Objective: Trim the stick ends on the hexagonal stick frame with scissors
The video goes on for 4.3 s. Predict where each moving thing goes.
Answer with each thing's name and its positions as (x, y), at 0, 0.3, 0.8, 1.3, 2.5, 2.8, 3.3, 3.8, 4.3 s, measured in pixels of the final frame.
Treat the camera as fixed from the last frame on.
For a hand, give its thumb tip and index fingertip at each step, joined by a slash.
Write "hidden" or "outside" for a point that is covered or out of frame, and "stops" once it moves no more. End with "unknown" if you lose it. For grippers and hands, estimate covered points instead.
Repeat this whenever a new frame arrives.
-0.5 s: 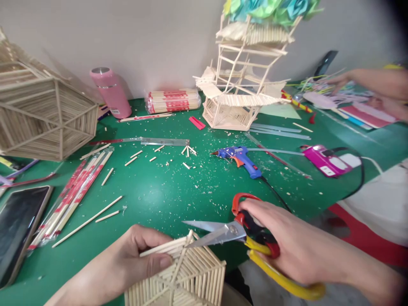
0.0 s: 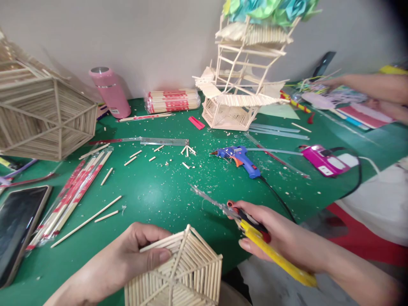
scissors with red and yellow handles: (244, 223) (228, 223) (240, 229) (235, 234) (242, 237) (246, 247) (247, 251) (244, 250) (238, 244)
flat hexagonal stick frame: (173, 275) (172, 273) (174, 274) (175, 277) (177, 281) (183, 285) (184, 289) stops
left hand: (175, 253)/(181, 262) (173, 251)/(180, 255) (173, 252)/(179, 256) (176, 256)/(184, 259) (180, 259)/(187, 266) (181, 268)/(188, 277) (182, 269)/(188, 285) (182, 270)/(183, 294) (181, 269)/(185, 288)
right hand: (242, 239)/(232, 224) (226, 244)/(220, 228) (245, 258)/(237, 227) (243, 267)/(235, 232) (252, 273)/(245, 237) (262, 260)/(254, 249) (267, 266)/(252, 249) (260, 266)/(244, 246) (256, 258)/(243, 242)

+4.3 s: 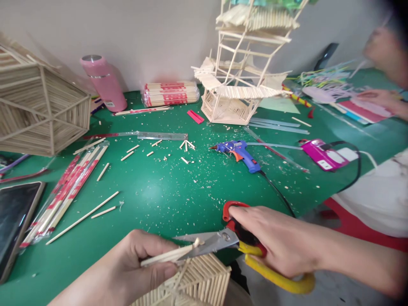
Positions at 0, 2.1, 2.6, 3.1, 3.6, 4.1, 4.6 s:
scissors with red and yellow handles: (238, 238) (220, 222) (221, 224) (222, 229) (223, 231) (222, 228) (222, 226)
flat hexagonal stick frame: (185, 285) (173, 256) (171, 265) (169, 274) (167, 282) (169, 278) (179, 269)
left hand: (181, 265)/(185, 283) (171, 247)/(157, 279) unknown
right hand: (256, 251)/(243, 236) (234, 236)/(220, 218) (237, 237)/(230, 219) (238, 242)/(229, 226) (238, 245)/(232, 226) (232, 253)/(227, 226) (225, 253)/(221, 226)

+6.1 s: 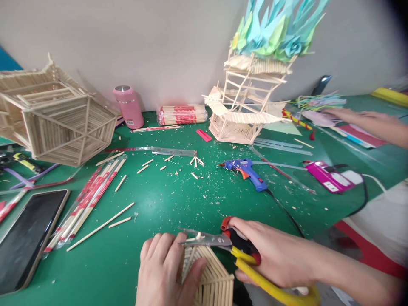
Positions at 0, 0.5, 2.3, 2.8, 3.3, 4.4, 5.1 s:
scissors with red and yellow handles: (232, 243) (232, 244) (241, 243) (241, 247) (234, 238) (228, 248) (229, 251)
flat hexagonal stick frame: (204, 281) (204, 284) hidden hidden (185, 275) (200, 285) (200, 292)
right hand: (242, 276)/(229, 239) (246, 263)/(231, 244) (256, 291)/(239, 241) (264, 268)/(248, 249) (251, 254)/(241, 237) (236, 287)/(227, 248) (237, 281)/(230, 245)

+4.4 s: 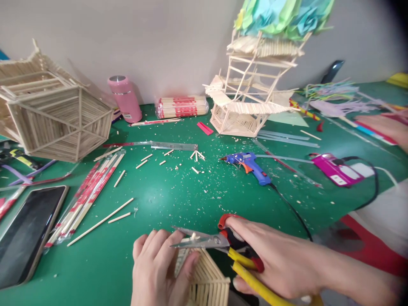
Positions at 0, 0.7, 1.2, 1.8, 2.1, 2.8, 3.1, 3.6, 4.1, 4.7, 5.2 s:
scissors with red and yellow handles: (229, 244) (231, 247) (235, 247) (232, 244) (231, 247) (232, 249) (232, 250) (236, 251) (234, 249) (237, 253) (235, 253)
flat hexagonal stick frame: (200, 281) (200, 287) (200, 283) (200, 284) (200, 283) (203, 286) (202, 288) (187, 286) (184, 286) (188, 288) (186, 288)
left hand: (188, 250)/(187, 237) (185, 252)/(183, 240) (187, 252)/(184, 240) (188, 250)/(184, 239) (188, 251)/(186, 238) (190, 254)/(186, 240) (192, 257)/(188, 244) (174, 259)/(158, 217) (175, 276)/(178, 273) (176, 285)/(178, 276) (177, 283)/(180, 282)
right hand: (238, 283)/(228, 243) (238, 277)/(231, 241) (246, 288)/(232, 250) (244, 285)/(235, 245) (244, 290)/(234, 246) (247, 275)/(230, 248) (250, 273)/(230, 247) (254, 273)/(235, 249) (250, 270)/(234, 245) (254, 273)/(241, 251) (254, 275)/(241, 249)

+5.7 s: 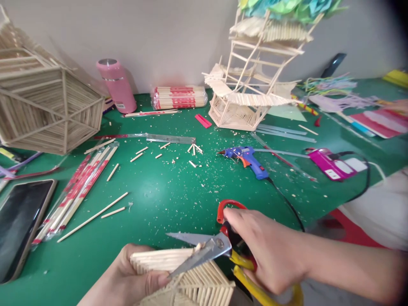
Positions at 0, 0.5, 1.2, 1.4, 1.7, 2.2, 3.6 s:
scissors with red and yellow handles: (230, 246) (225, 237) (224, 239) (225, 240) (227, 245) (227, 247) (225, 243)
flat hexagonal stick frame: (182, 282) (178, 277) (177, 283) (185, 285) (190, 286) (190, 284) (190, 283)
left hand: (171, 276)/(174, 274) (167, 265)/(163, 261) (171, 268)/(174, 262) (182, 264)/(182, 252) (189, 268)/(177, 277) (178, 266)/(170, 279) (182, 263)/(177, 272)
right hand: (248, 264)/(238, 240) (241, 253)/(235, 235) (241, 257)/(230, 238) (243, 259)/(231, 238) (246, 266)/(234, 246) (247, 271)/(232, 247) (241, 261)/(227, 238)

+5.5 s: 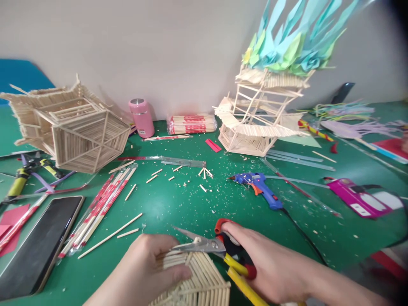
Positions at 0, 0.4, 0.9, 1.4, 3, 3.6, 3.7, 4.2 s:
scissors with red and yellow handles: (225, 248) (229, 249) (238, 254) (240, 257) (234, 230) (237, 235) (236, 238) (238, 251)
flat hexagonal stick frame: (188, 282) (185, 286) (187, 292) (188, 294) (187, 249) (189, 258) (189, 265) (200, 291)
left hand: (184, 267)/(181, 272) (182, 277)/(184, 260) (182, 278)/(189, 270) (179, 277)/(176, 273) (176, 266)/(178, 228) (196, 232)/(188, 206) (198, 238)/(193, 225) (201, 255)/(193, 280)
right hand: (244, 274)/(227, 251) (248, 273)/(231, 252) (255, 282)/(236, 256) (260, 282)/(236, 253) (236, 244)/(232, 225) (245, 251)/(237, 231) (246, 254)/(236, 232) (252, 271)/(237, 249)

